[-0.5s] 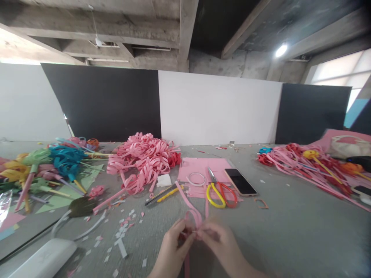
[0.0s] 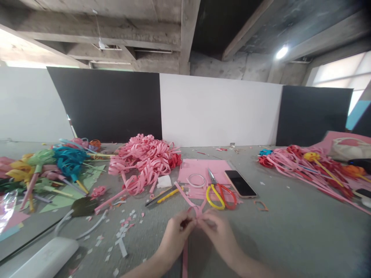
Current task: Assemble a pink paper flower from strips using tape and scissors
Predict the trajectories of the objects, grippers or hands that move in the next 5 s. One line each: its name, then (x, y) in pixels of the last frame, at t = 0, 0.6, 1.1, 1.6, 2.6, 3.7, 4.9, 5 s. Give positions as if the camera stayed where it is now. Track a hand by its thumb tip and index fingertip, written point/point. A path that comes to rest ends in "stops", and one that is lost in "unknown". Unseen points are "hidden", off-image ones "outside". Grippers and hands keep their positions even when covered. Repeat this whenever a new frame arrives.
right hand: (199, 220)/(198, 225) (198, 216)/(196, 219) (197, 218)/(196, 221) (197, 218)/(196, 223) (197, 217)/(196, 224) (198, 217)/(197, 222) (201, 214)/(195, 215) (204, 214)/(195, 214)

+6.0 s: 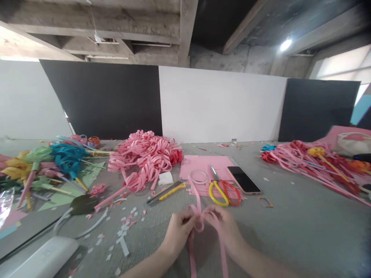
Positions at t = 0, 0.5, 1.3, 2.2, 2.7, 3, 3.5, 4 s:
right hand: (203, 212)/(205, 216) (203, 212)/(205, 217) (204, 211)/(205, 217) (202, 211)/(203, 219) (202, 214)/(201, 221) (203, 220)/(201, 226) (202, 224)/(199, 228) (203, 218)/(203, 224)

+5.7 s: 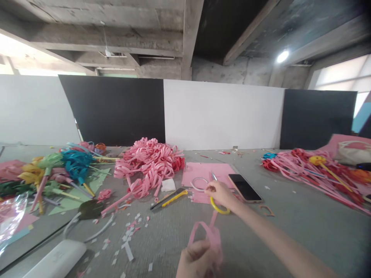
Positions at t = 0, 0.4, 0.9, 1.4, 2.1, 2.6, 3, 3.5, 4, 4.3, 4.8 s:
looped pink paper strip: (212, 238) (208, 233) (209, 234) (209, 235) (209, 232) (202, 209) (203, 204) (203, 204) (200, 205) (199, 217) (200, 223)
left hand: (220, 245)/(221, 258) (214, 240)/(213, 252) (215, 240)/(213, 255) (215, 241)/(212, 253) (212, 238)/(209, 248) (195, 207)/(201, 203) (196, 204)/(196, 198) (197, 205)/(194, 201) (198, 205)/(197, 207) (199, 215)/(202, 218) (200, 220)/(203, 226)
right hand: (207, 192)/(205, 192) (195, 199)/(194, 200) (198, 195)/(196, 196) (207, 184)/(207, 187) (199, 194)/(198, 197) (196, 196)/(195, 194) (201, 183)/(199, 189) (204, 160)/(205, 165) (224, 164)/(221, 167) (206, 215)/(207, 224) (204, 224)/(205, 232)

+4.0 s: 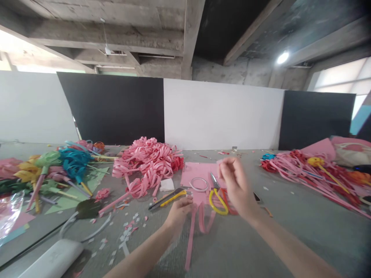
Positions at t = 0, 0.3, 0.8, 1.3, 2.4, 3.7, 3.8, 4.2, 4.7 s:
looped pink paper strip: (198, 205) (197, 217) (198, 224) (198, 224) (195, 226) (200, 223) stops
left hand: (197, 205)/(196, 208) (198, 216)/(200, 219) (199, 221)/(202, 227) (199, 222)/(203, 225) (196, 219)/(197, 232) (200, 227)/(201, 235) (200, 227)/(201, 237) (199, 225)/(201, 234) (198, 228)/(202, 231)
right hand: (223, 165)/(221, 168) (204, 216)/(205, 225) (202, 224)/(203, 233) (203, 226)/(201, 233) (202, 230)/(201, 238) stops

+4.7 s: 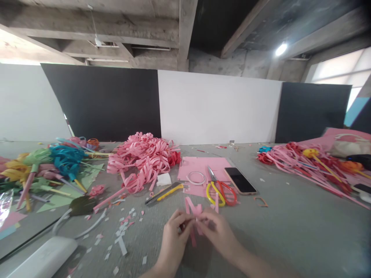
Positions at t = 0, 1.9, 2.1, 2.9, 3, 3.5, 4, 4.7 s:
left hand: (194, 220)/(198, 223) (131, 215)/(132, 217) unknown
right hand: (198, 221)/(197, 228) (198, 220)/(199, 228) (198, 221)/(198, 228) (205, 215)/(202, 216) (208, 211)/(204, 211) (202, 217)/(199, 215) (202, 218)/(203, 214) (201, 220)/(203, 221)

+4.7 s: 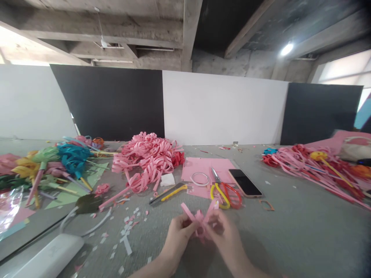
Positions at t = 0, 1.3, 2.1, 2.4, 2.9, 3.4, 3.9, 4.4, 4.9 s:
looped pink paper strip: (201, 225) (201, 225) (199, 224) (198, 224) (201, 222) (176, 194) (197, 222) (203, 232) (203, 232)
left hand: (203, 220)/(203, 228) (205, 225)/(205, 230) (202, 225)/(203, 224) (203, 226)/(197, 218) (205, 230)/(199, 219) (181, 192)/(179, 192) (205, 223)/(204, 219) (212, 237)/(211, 238) (212, 237)/(208, 245)
right hand: (205, 221)/(208, 222) (206, 222)/(210, 220) (204, 225)/(208, 221) (205, 225)/(207, 218) (205, 222)/(208, 217) (211, 218)/(211, 217) (209, 194)/(204, 192) (201, 190)/(198, 193) (200, 190)/(198, 192)

